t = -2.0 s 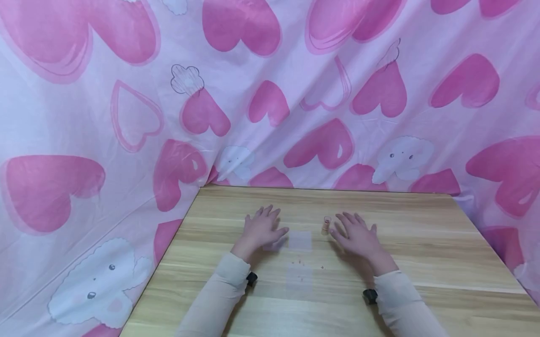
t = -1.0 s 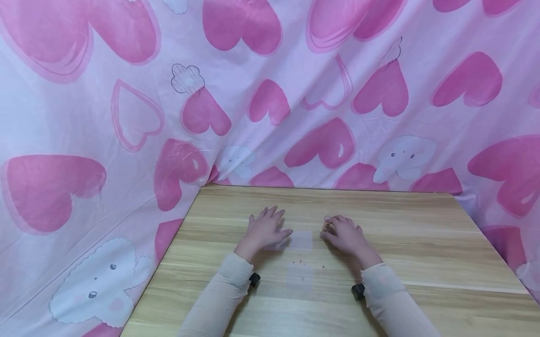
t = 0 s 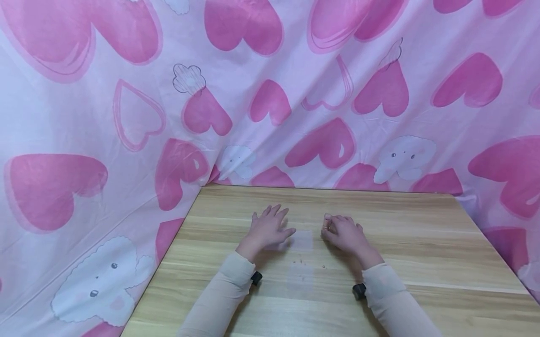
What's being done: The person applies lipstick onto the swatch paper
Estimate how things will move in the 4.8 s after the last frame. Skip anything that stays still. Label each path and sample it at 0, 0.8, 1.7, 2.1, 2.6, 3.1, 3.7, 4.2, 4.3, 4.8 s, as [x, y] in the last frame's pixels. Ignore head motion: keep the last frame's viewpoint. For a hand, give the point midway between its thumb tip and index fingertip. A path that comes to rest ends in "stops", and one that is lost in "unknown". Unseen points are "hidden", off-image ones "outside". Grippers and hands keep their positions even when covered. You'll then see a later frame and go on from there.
gold lipstick tube with red tip: [327, 226] [324, 224] [325, 223] [325, 223] [325, 223] [322, 222] [318, 220] [315, 222] stops
clear lipstick cap: [327, 218] [323, 217] [323, 215] [322, 215] [322, 215] [319, 214] [312, 215] [307, 219] stops

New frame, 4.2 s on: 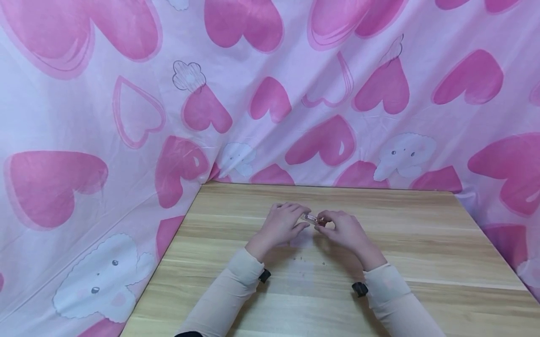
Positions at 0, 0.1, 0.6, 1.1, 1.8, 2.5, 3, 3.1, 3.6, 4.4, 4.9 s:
clear lipstick cap: [307, 216] [307, 216] [307, 219] [307, 220] [305, 221] [299, 209] [307, 210] stops
left hand: [311, 219] [311, 219] [311, 221] [312, 221] [310, 220] [303, 211] [310, 212] [311, 211] [313, 212] [308, 207] [307, 209]

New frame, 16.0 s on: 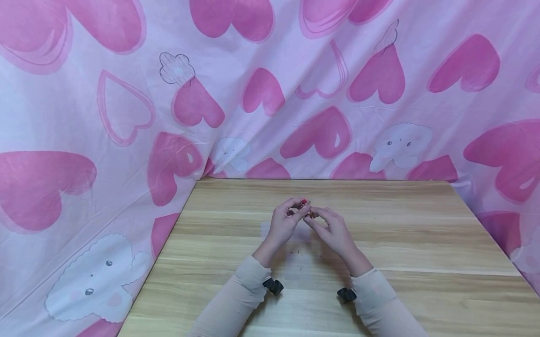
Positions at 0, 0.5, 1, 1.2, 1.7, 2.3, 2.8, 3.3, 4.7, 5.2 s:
left hand: [311, 206] [312, 205] [311, 206] [312, 206] [311, 207] [310, 207] [310, 208] [310, 207] [293, 214] [275, 222]

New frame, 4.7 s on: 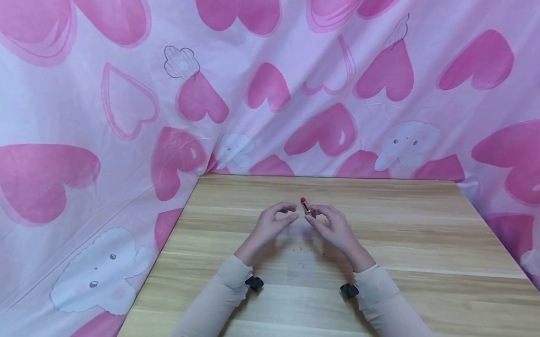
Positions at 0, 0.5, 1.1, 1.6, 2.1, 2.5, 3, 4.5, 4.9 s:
gold lipstick tube with red tip: [307, 208] [307, 209] [304, 210] [303, 210] [303, 212] [301, 213] [298, 211] [290, 220] [289, 221]
left hand: [297, 212] [278, 219] [273, 226] stops
right hand: [309, 215] [309, 217] [307, 218] [306, 219] [304, 220] [302, 221] [300, 220] [293, 226] [290, 225]

